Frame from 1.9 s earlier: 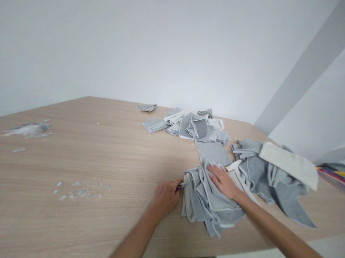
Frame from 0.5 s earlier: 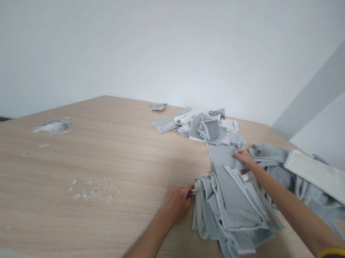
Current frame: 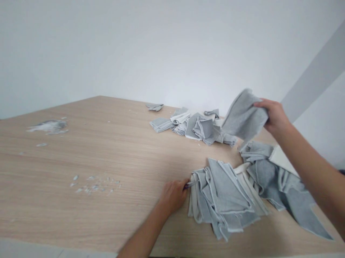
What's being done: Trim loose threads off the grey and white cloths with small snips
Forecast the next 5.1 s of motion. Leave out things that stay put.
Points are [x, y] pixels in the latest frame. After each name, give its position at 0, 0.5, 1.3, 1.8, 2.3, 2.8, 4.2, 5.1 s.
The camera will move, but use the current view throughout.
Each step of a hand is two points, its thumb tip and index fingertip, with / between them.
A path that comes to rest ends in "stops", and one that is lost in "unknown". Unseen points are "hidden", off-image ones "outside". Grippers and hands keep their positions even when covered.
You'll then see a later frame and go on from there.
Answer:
light grey square cloth: [244, 117] [222, 196] stops

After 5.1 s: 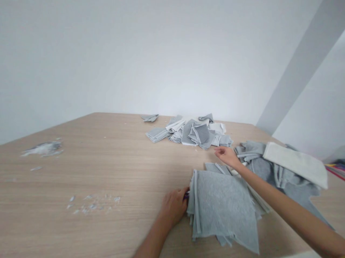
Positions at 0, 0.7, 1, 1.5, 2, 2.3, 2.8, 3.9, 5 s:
small purple thread snips: [187, 194] [186, 197] [181, 193] [180, 191] [180, 191] [181, 190] [182, 192] [164, 229] [162, 229]
dark grey cloth with white edging: [202, 133] [202, 133] [201, 131] [200, 129] [213, 119] [216, 129] [199, 126] [163, 165] [164, 172]
left hand: [185, 198]/[190, 190] [179, 202]/[188, 191] [172, 200]/[179, 187] [173, 195]/[179, 185] [175, 195]/[180, 185] [176, 195]/[181, 185] [177, 196]/[182, 187] [154, 243]/[164, 215] [153, 239]/[162, 215]
right hand: [217, 154]/[214, 151] [206, 145]/[202, 138] [204, 143]/[201, 139] [206, 136]/[204, 133] [218, 118]/[216, 120] [222, 114]/[221, 117] [210, 102]/[207, 101] [167, 144]/[167, 146] [169, 169]/[169, 160]

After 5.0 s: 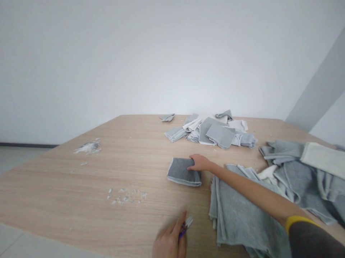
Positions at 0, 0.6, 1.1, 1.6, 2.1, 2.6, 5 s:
dark grey cloth with white edging: [184, 171] [199, 152] [256, 200] [262, 199] stops
left hand: [178, 234]/[185, 213] [180, 231]/[186, 213] [182, 230]/[187, 213] stops
right hand: [189, 168]/[189, 159] [200, 148]/[198, 148] [266, 187]/[262, 177] [250, 201]/[241, 180] [249, 203]/[238, 189] [257, 240]/[249, 229] [173, 187]/[161, 181]

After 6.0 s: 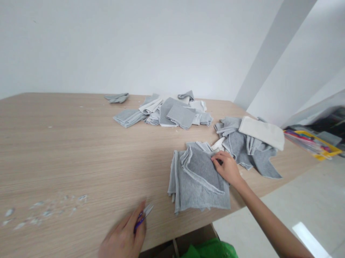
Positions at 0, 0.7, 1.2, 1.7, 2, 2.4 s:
right hand: [214, 159]/[211, 161] [110, 169]/[113, 173] [58, 191]/[53, 195] [195, 143]/[193, 142] [194, 153]/[193, 151] [196, 153]/[195, 155]

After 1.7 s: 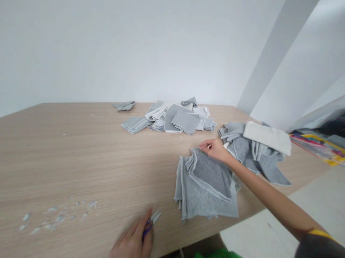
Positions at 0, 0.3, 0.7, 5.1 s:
small purple thread snips: [150, 223] [151, 222] [150, 223] [171, 160]
left hand: [147, 227]/[151, 211] [146, 226]/[150, 210] [147, 226]/[150, 210] [173, 158]/[177, 156]
right hand: [200, 148]/[198, 148] [199, 159]/[198, 157] [202, 158]/[200, 161] [186, 131]/[186, 125]

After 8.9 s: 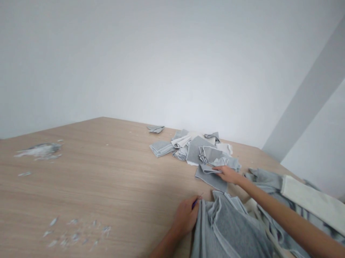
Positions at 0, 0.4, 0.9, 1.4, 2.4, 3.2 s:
folded mid-grey cloth: [211, 176] [211, 175] [211, 174] [240, 168] [249, 250] [249, 250]
right hand: [217, 174]/[214, 173] [209, 185]/[207, 178] [211, 182]/[210, 178] [259, 181]/[242, 166] outside/[228, 227] [232, 172]/[228, 168]

